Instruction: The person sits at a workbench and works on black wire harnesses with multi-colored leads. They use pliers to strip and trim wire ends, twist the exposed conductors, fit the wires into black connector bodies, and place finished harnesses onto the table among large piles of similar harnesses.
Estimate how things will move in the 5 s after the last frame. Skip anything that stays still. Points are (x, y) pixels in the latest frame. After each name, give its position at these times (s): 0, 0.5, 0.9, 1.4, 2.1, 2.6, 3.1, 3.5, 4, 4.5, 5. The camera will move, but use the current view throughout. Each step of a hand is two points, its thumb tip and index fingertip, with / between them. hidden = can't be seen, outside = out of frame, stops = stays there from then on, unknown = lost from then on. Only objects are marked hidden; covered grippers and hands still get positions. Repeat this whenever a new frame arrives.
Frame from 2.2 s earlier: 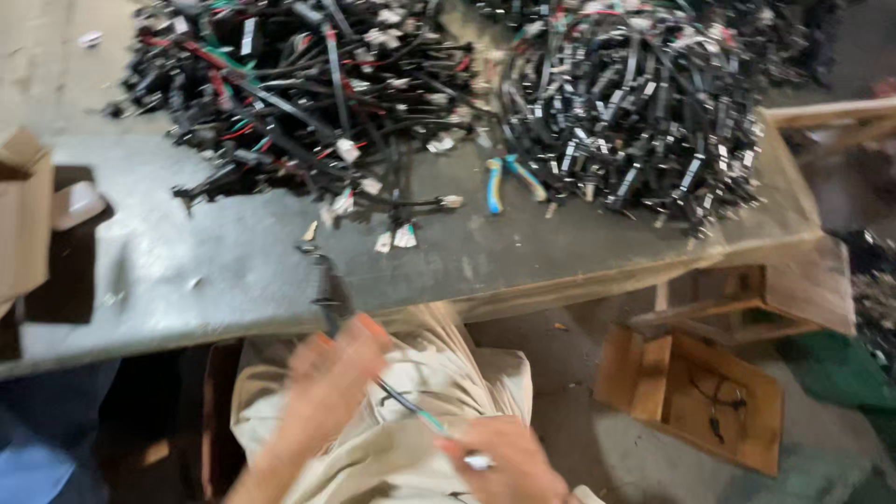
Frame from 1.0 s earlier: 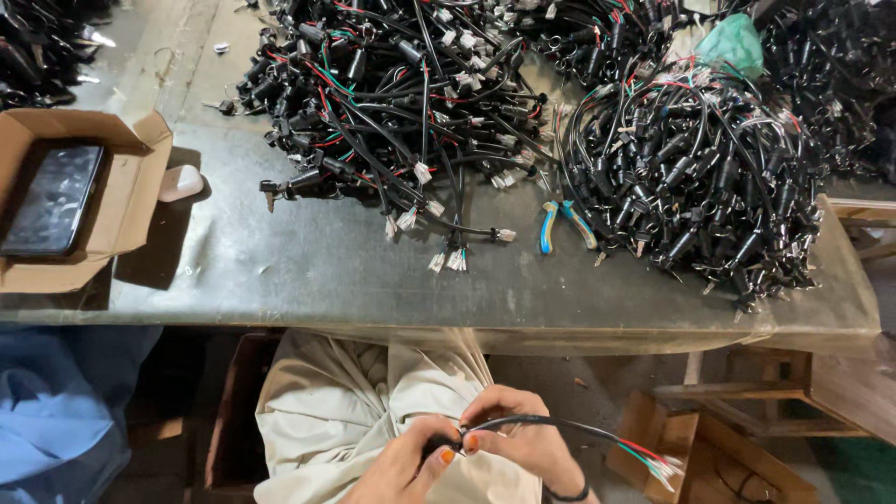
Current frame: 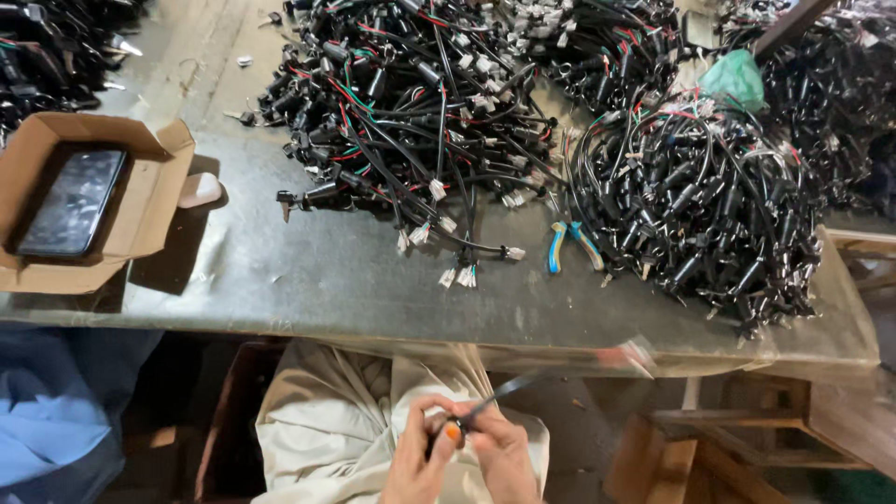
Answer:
blue and yellow pliers: (568, 235) (568, 235) (568, 235) (564, 237) (454, 453) (450, 418) (460, 438) (453, 449) (458, 458) (467, 455) (516, 412)
black key-switch wire harness: (511, 386) (538, 408) (511, 380) (479, 367) (462, 364) (458, 384) (477, 398) (463, 377) (474, 379) (489, 409) (483, 341)
left hand: (453, 431)/(448, 409) (471, 448)/(486, 460) (447, 424)/(455, 380) (418, 423)/(413, 379) (413, 412)/(407, 384) (410, 443)/(404, 416) (427, 455)/(417, 430) (423, 439)/(406, 414) (434, 455)/(420, 425) (435, 480)/(426, 449) (469, 383)/(456, 360)
right hand: (472, 432)/(459, 417) (488, 451)/(474, 447) (462, 413)/(459, 407) (556, 259)/(570, 260) outside/(456, 448) (458, 430)/(461, 415) (456, 443)/(454, 420) (451, 466)/(451, 436) (449, 466)/(450, 440) (452, 448)/(459, 438) (509, 412)/(510, 397)

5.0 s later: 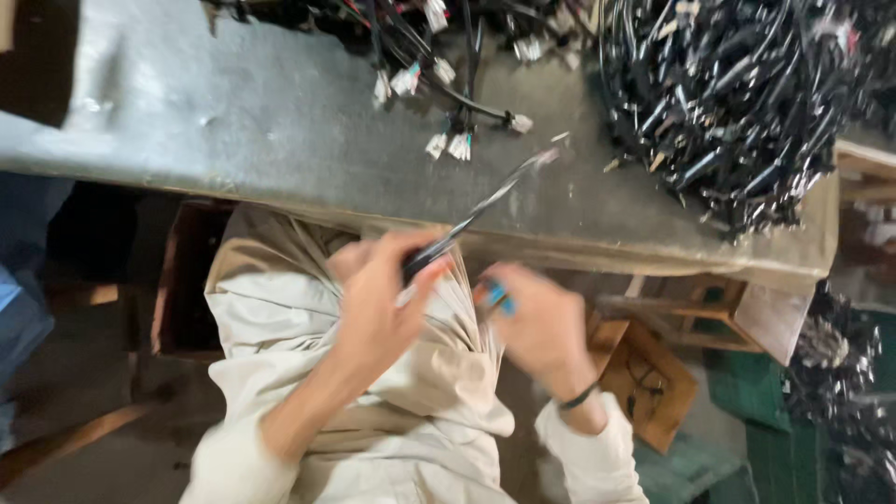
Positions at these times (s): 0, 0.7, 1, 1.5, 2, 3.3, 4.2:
blue and yellow pliers: (494, 294) (558, 151) stops
black key-switch wire harness: hidden outside (326, 87) (328, 243) (374, 248) (496, 314) (510, 322)
left hand: (451, 262)/(438, 236) outside (340, 116)/(358, 125) (325, 233)/(347, 245) (374, 269)/(402, 263) (414, 334)/(407, 312) (406, 346)/(398, 329)
right hand: (487, 293)/(489, 278) (539, 166)/(568, 138) (558, 192)/(558, 190) (376, 364)/(389, 364) (422, 341)/(444, 357) (447, 319)/(446, 311) (440, 335)/(460, 321)

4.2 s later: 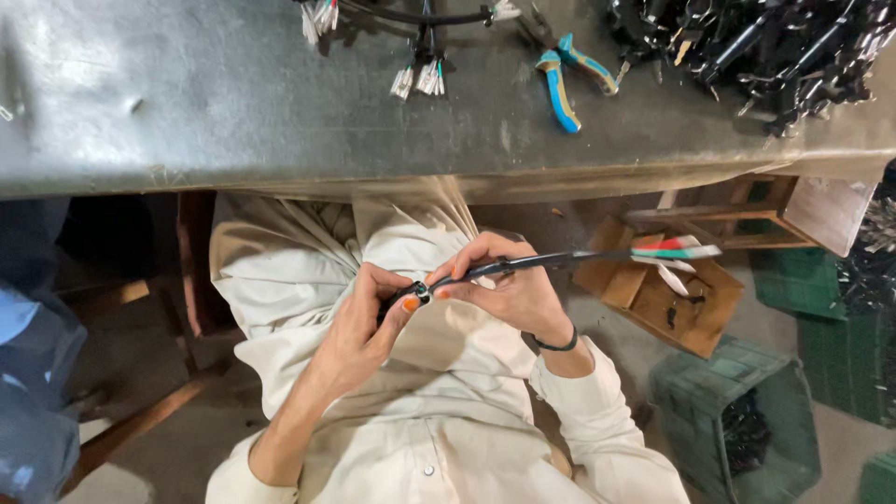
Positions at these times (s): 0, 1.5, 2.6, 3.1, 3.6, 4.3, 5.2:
black key-switch wire harness: (518, 263) (502, 266) (482, 264) (489, 242) (500, 242) (516, 232) (497, 253)
left hand: (412, 303)/(402, 287) (395, 295)/(389, 278) (421, 288)/(413, 262) (425, 287)/(443, 267) (424, 266)/(403, 200) (456, 93)/outside (431, 293)/(426, 257)
right hand: (443, 289)/(463, 272) (469, 290)/(472, 256) (443, 299)/(429, 275) (442, 281)/(439, 279) (457, 260)/(451, 259) (495, 240)/(482, 236) (446, 270)/(448, 257)

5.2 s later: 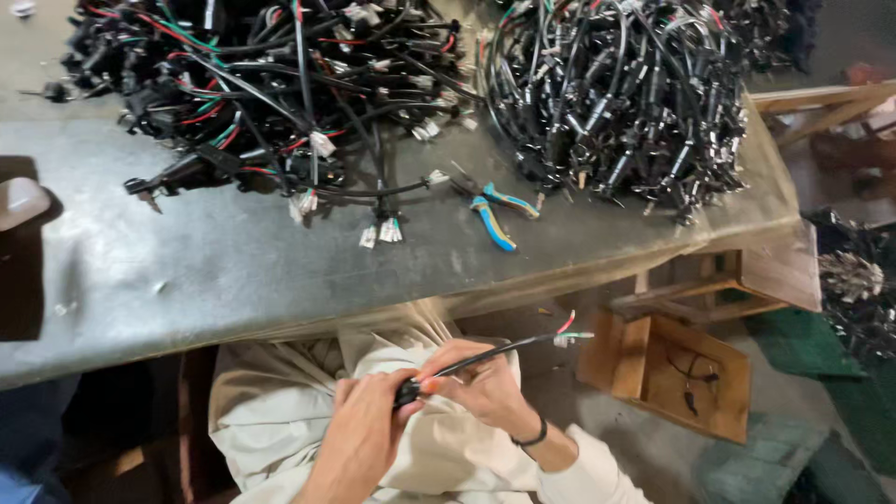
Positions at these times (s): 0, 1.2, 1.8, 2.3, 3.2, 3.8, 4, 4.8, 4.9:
blue and yellow pliers: (489, 204) (413, 382) (447, 346) (406, 371) (406, 401) (417, 407) (427, 399) (409, 401) (418, 400)
black key-switch wire harness: (469, 361) (387, 297) (393, 296) (410, 333) (398, 332) (412, 347) (440, 377) (405, 329) (405, 332)
left hand: (418, 408)/(409, 375) (353, 365)/(339, 339) (354, 367)/(341, 342) (368, 398)/(356, 379) (368, 402)/(350, 380) (388, 412)/(366, 389) (401, 438)/(380, 410) (383, 405)/(361, 390) (385, 405)/(361, 389)
right hand: (427, 384)/(427, 372) (423, 419)/(404, 377) (441, 392)/(444, 341) (408, 372)/(405, 350) (405, 414)/(403, 387) (415, 421)/(409, 394) (423, 408)/(404, 384) (411, 415)/(410, 388) (420, 414)/(418, 384)

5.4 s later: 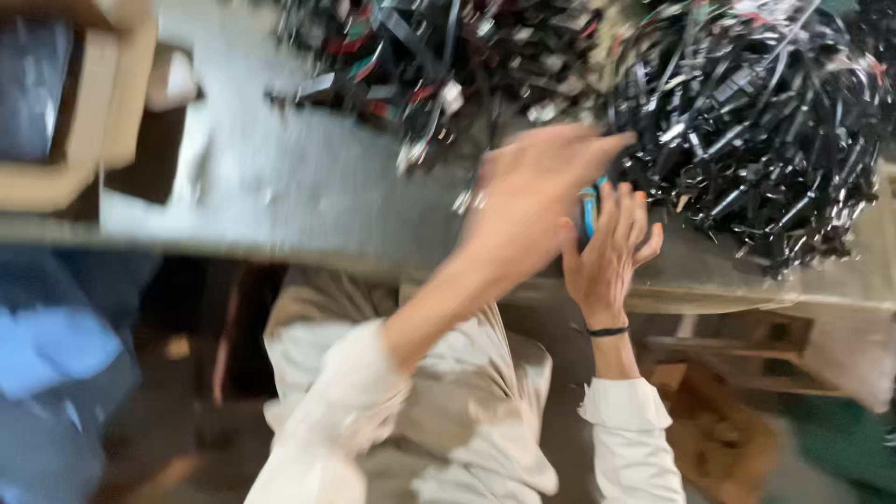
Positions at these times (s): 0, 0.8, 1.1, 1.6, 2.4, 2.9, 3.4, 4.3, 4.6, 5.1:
blue and yellow pliers: (591, 203) (596, 196) (608, 196) stops
black key-switch wire harness: hidden outside (401, 218) (464, 326) (406, 335) (412, 310) (386, 312) (469, 312) (515, 374) (496, 371)
left hand: (569, 179)/(593, 134) outside (429, 223)/(415, 216) (419, 335)/(417, 323) (349, 283)/(344, 275) (371, 206)/(372, 183) (434, 324)/(414, 338) (410, 294)/(394, 260) (436, 358)/(436, 335) (437, 349)/(430, 312)
right hand: (560, 220)/(606, 181) (571, 212)/(605, 184) (550, 243)/(584, 221) (519, 315)/(513, 302) (481, 392)/(483, 380) (463, 403)/(477, 377) (421, 414)/(452, 426) (552, 385)/(588, 386) (459, 373)/(462, 353) (449, 368)/(449, 356)

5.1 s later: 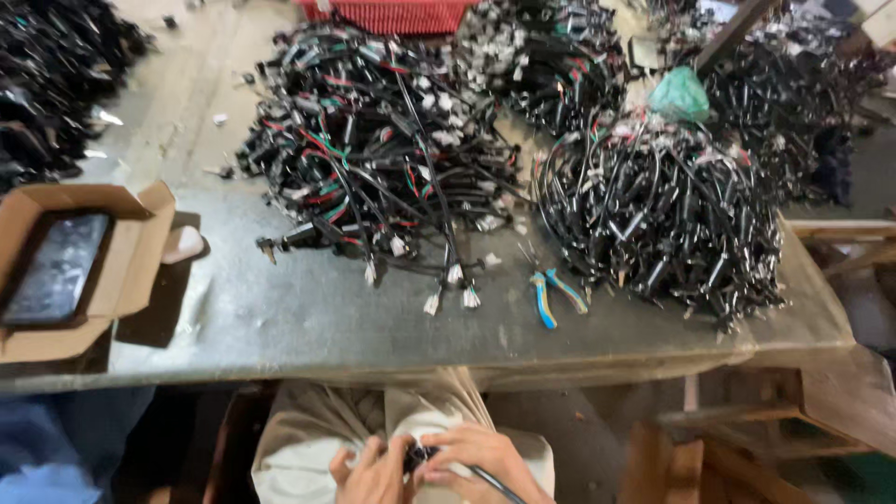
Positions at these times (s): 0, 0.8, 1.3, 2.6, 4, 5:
blue and yellow pliers: (547, 286) (547, 286) (547, 286) (559, 308) (450, 475) (469, 470)
black key-switch wire harness: (483, 475) (510, 477) (484, 477) (485, 383) (449, 395) (491, 436)
left hand: (424, 462)/(412, 422) (448, 480)/(443, 451) (446, 488)/(438, 470) (439, 459)/(418, 423) (417, 462)/(401, 436) outside/(427, 481)
right hand: (434, 478)/(432, 464) (461, 497)/(453, 480) (462, 490)/(453, 483) (553, 326)/(569, 325) (448, 492)/(448, 466) (447, 456)/(470, 465)

